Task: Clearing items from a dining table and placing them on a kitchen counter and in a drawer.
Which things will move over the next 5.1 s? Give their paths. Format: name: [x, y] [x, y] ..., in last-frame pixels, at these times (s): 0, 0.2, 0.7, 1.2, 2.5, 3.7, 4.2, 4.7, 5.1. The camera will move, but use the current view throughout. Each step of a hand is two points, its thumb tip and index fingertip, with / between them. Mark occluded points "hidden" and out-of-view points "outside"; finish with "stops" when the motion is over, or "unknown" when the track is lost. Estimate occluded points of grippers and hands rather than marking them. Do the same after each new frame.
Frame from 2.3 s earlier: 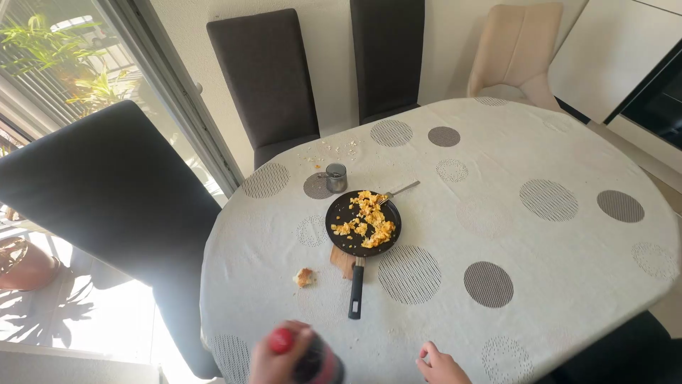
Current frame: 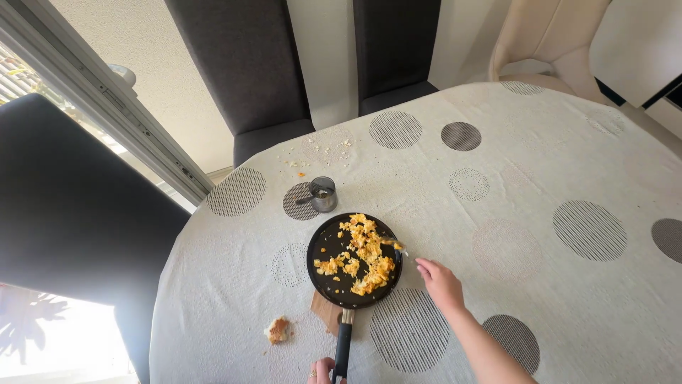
metal fork: [408, 255] [410, 284] [386, 344] [380, 367] outside hidden hidden hidden hidden
left hand: [346, 372]/[334, 369] outside/[336, 383] outside/[339, 378] [334, 366]/outside outside outside outside unknown
right hand: [419, 268]/[417, 260] [420, 290]/[414, 277] [398, 336]/[394, 315] [402, 356]/[396, 331] outside outside outside unknown

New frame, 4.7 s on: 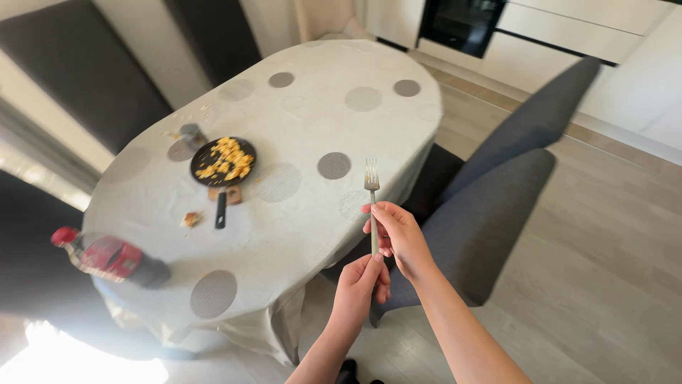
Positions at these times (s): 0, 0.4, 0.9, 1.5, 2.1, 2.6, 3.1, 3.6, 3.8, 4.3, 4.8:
metal fork: [373, 208] [452, 187] [568, 189] outside outside outside outside outside outside outside outside
left hand: [380, 254]/[384, 284] [452, 242]/[450, 271] [544, 253]/[553, 276] [681, 248]/outside outside outside outside outside outside outside outside
right hand: [375, 208]/[360, 215] [448, 187]/[431, 198] [555, 192]/[537, 200] outside/[671, 218] outside outside outside outside outside outside outside

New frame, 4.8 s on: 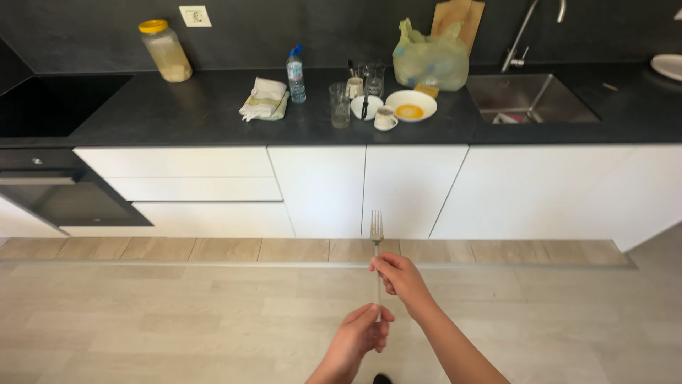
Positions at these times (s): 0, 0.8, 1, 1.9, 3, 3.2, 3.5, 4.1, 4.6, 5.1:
metal fork: [377, 261] [383, 134] [382, 116] [370, 86] [366, 86] [366, 86] hidden hidden hidden hidden
left hand: [378, 306]/[389, 321] [385, 175]/[387, 187] [383, 151]/[384, 161] [371, 108]/[371, 115] [367, 95]/[376, 114] [353, 97]/[368, 114] [332, 122]/[346, 135] [283, 214]/[300, 226] [247, 272]/[256, 267] [167, 301]/[188, 299]
right hand: [374, 259]/[375, 275] [384, 146]/[380, 158] [383, 129]/[379, 138] [370, 105]/[368, 114] [362, 96]/[376, 106] [347, 101]/[362, 111] [323, 125]/[342, 132] [275, 213]/[288, 222] [226, 263]/[241, 270] [158, 302]/[178, 299]

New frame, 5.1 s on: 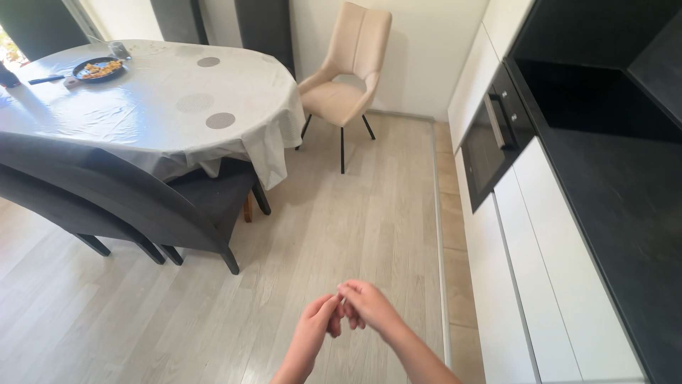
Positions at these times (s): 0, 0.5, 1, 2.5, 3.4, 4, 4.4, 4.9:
left hand: [337, 298]/[336, 321] [257, 277]/[262, 281] [169, 261]/[173, 258] [83, 128]/[79, 137] outside outside outside outside
right hand: [339, 287]/[341, 306] [270, 257]/[267, 273] [188, 226]/[182, 239] [84, 120]/[82, 127] outside outside outside outside

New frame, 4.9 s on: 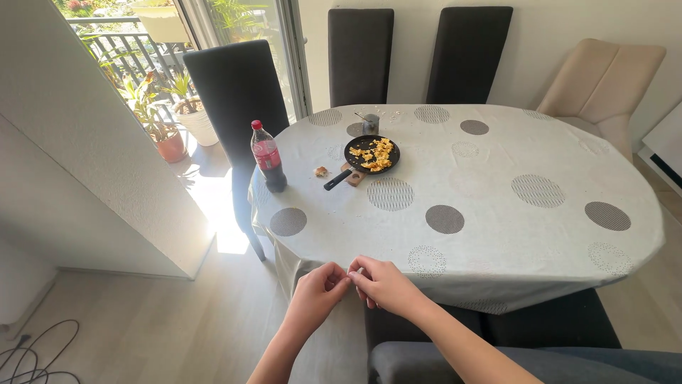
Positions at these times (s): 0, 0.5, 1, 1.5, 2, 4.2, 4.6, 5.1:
black frying pan with scrambled eggs: [372, 154] [372, 154] [372, 154] [372, 154] [372, 154] hidden [375, 190] [329, 213]
left hand: [348, 279]/[343, 291] [327, 235]/[321, 237] [351, 210]/[345, 214] [340, 181]/[335, 185] [328, 183]/[328, 182] [369, 187]/[370, 199] [348, 228]/[348, 236] [296, 264]/[293, 266]
right hand: [351, 275]/[354, 284] [331, 228]/[333, 235] [352, 209]/[352, 214] [353, 178]/[350, 183] [346, 181]/[344, 185] unknown

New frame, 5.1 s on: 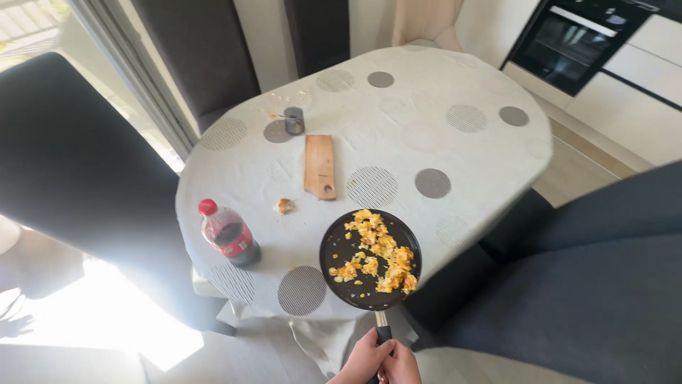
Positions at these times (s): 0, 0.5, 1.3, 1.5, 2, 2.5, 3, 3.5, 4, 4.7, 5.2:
black frying pan with scrambled eggs: [371, 259] [413, 286] [679, 291] outside outside outside outside outside outside outside outside
left hand: [391, 343]/[386, 346] outside outside outside outside outside outside outside outside outside outside
right hand: [380, 353]/[381, 358] outside outside outside outside outside outside outside outside outside outside

